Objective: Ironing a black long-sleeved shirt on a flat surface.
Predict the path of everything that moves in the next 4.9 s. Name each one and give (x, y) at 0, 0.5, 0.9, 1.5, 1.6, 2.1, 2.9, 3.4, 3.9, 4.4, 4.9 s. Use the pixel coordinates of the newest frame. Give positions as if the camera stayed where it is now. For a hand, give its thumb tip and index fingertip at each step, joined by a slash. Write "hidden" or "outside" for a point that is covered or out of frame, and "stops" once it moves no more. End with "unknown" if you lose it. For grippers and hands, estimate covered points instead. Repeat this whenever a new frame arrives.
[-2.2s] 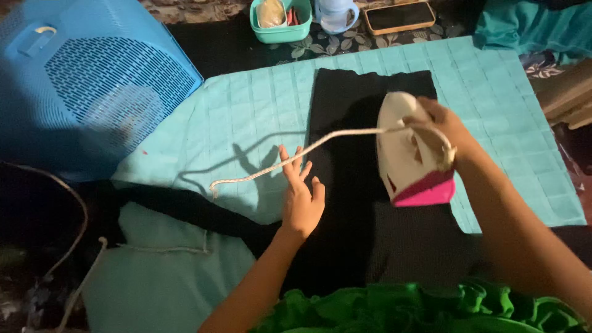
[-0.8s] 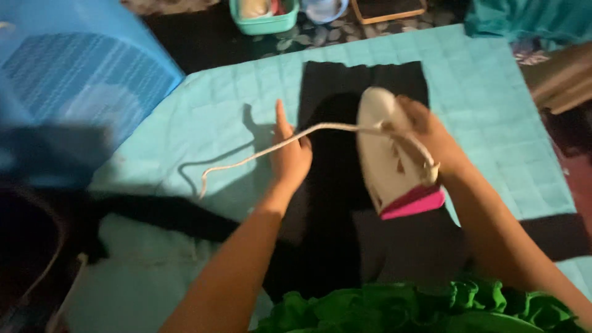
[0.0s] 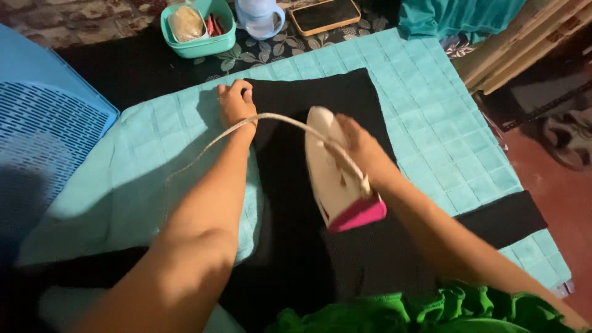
white and pink clothes iron: (340, 171) (334, 181) (313, 148) (290, 148) (288, 143) (297, 155) (318, 135) (341, 149) (357, 162) (360, 124) (374, 129)
left hand: (248, 92)/(245, 86) (272, 170)/(246, 146) (266, 180)/(226, 149) (266, 198)/(253, 181) (270, 197)/(254, 179) (269, 200)/(258, 184) (264, 202)/(258, 186) stops
right hand: (326, 144)/(337, 116) (316, 153)/(325, 126) (293, 114)/(301, 96) (266, 117)/(271, 98) (263, 110)/(272, 93) (275, 124)/(284, 103) (299, 100)/(307, 92) (326, 118)/(332, 109) (345, 130)/(349, 117) (351, 88)/(355, 87) (367, 95)/(375, 95)

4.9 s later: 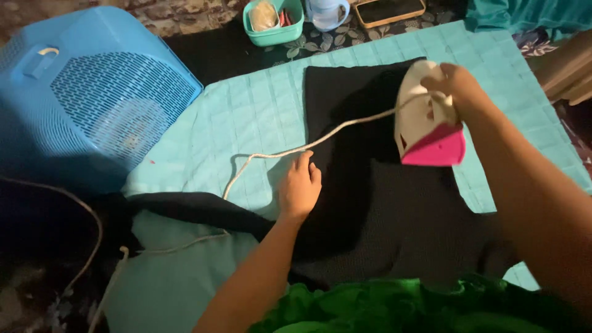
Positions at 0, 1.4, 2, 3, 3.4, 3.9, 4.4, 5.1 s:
white and pink clothes iron: (427, 116) (401, 242) (383, 192) (366, 214) (363, 274) (381, 285) (413, 310) (455, 305)
left hand: (312, 165)/(309, 153) (301, 177)/(246, 163) (316, 181)/(307, 174) (314, 203)/(316, 191) (313, 226)/(306, 211) (326, 252)/(323, 232) (344, 288)/(332, 253) (336, 229)/(320, 201)
right hand: (423, 81)/(432, 82) (404, 217)/(416, 185) (384, 156)/(398, 134) (369, 172)/(371, 154) (351, 243)/(357, 206) (371, 252)/(382, 217) (406, 279)/(414, 238) (451, 280)/(461, 242)

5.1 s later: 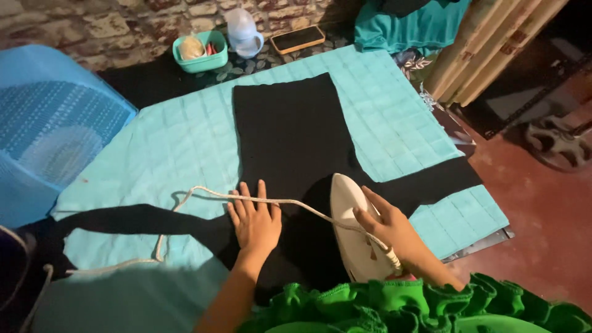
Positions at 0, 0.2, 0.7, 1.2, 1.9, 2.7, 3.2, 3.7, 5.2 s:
white and pink clothes iron: (364, 233) (367, 213) (376, 208) (360, 163) (361, 175) (362, 189) (341, 120) (335, 141) (277, 139)
left hand: (276, 204)/(261, 181) (274, 196)/(257, 176) (278, 193)/(252, 172) (279, 191)/(257, 171) (281, 191)/(262, 170) (280, 188)/(252, 165) (271, 152)/(244, 128) (265, 147)/(227, 132) (243, 129)/(231, 121)
right hand: (354, 209)/(365, 189) (360, 183)/(368, 166) (361, 179)/(374, 166) (353, 132)/(363, 124) (353, 146)/(357, 138) (354, 161)/(361, 149) (338, 88)/(345, 86) (330, 115)/(333, 106) (264, 114)/(274, 105)

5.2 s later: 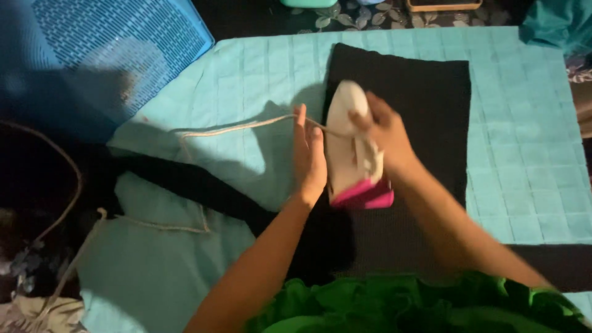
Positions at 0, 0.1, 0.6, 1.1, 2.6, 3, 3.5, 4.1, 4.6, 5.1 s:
white and pink clothes iron: (356, 148) (355, 126) (355, 173) (371, 117) (434, 159) (443, 130) (444, 237) (440, 277) (435, 251) (395, 314)
left hand: (319, 129)/(304, 106) (314, 129)/(296, 105) (316, 140)/(303, 118) (323, 150)/(309, 125) (345, 172)/(351, 137) (346, 170)/(346, 138) (345, 169)/(341, 131) (323, 183)/(297, 149) (309, 218)/(289, 181) (290, 231)/(294, 197)
right hand: (353, 114)/(366, 97) (351, 86)/(360, 72) (350, 142)/(361, 122) (371, 74)/(375, 67) (443, 122)/(460, 111) (456, 89)/(454, 92) (454, 208)/(472, 189) (448, 245)/(455, 219) (448, 217)/(455, 194) (395, 281)/(408, 245)

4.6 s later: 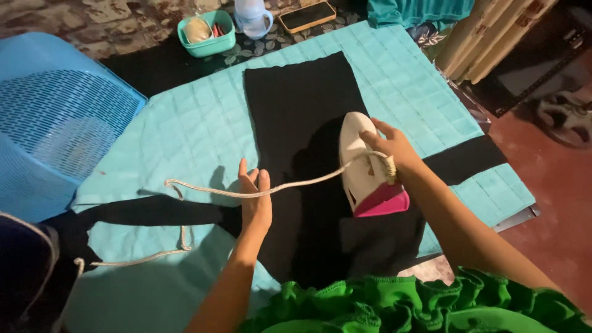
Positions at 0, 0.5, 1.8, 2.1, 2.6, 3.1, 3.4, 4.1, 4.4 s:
white and pink clothes iron: (370, 167) (355, 219) (306, 220) (305, 214) (332, 221) (359, 186) (374, 225) (384, 205) (391, 206)
left hand: (265, 173)/(243, 158) (252, 184)/(250, 166) (229, 182)/(247, 165) (240, 173)/(261, 158) (256, 173)/(271, 161) (292, 186)/(300, 171) (300, 188)/(298, 176) (308, 185)/(299, 174) (307, 177)/(292, 165)
right hand: (363, 134)/(368, 123) (341, 188)/(346, 167) (288, 185)/(298, 161) (289, 186)/(298, 163) (316, 186)/(328, 161) (346, 149)/(362, 133) (367, 192)/(376, 170) (377, 170)/(382, 154) (384, 180)/(389, 160)

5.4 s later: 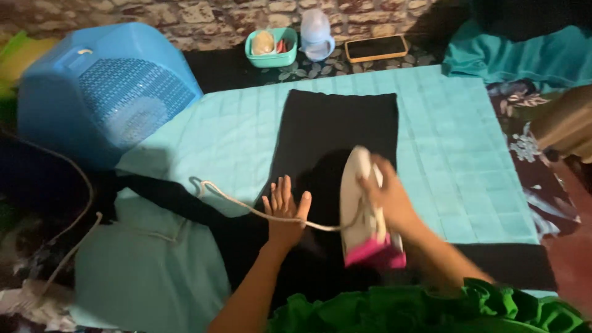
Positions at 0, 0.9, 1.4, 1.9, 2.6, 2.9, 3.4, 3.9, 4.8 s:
white and pink clothes iron: (368, 210) (331, 239) (330, 152) (274, 221) (293, 142) (290, 173) (304, 123) (336, 193) (324, 158)
left hand: (306, 196)/(284, 177) (276, 191)/(232, 168) (265, 187)/(267, 175) (246, 175)/(249, 167) (258, 154)/(257, 149) (260, 156)/(258, 153) (271, 164)/(270, 150) (286, 138)/(287, 139) (282, 119)/(281, 104)
right hand: (362, 176)/(372, 158) (321, 218)/(331, 194) (325, 116)/(339, 108) (262, 199)/(280, 178) (281, 110)/(296, 102) (279, 145)/(295, 131) (288, 91)/(303, 85) (329, 172)/(343, 154) (316, 132)/(331, 120)

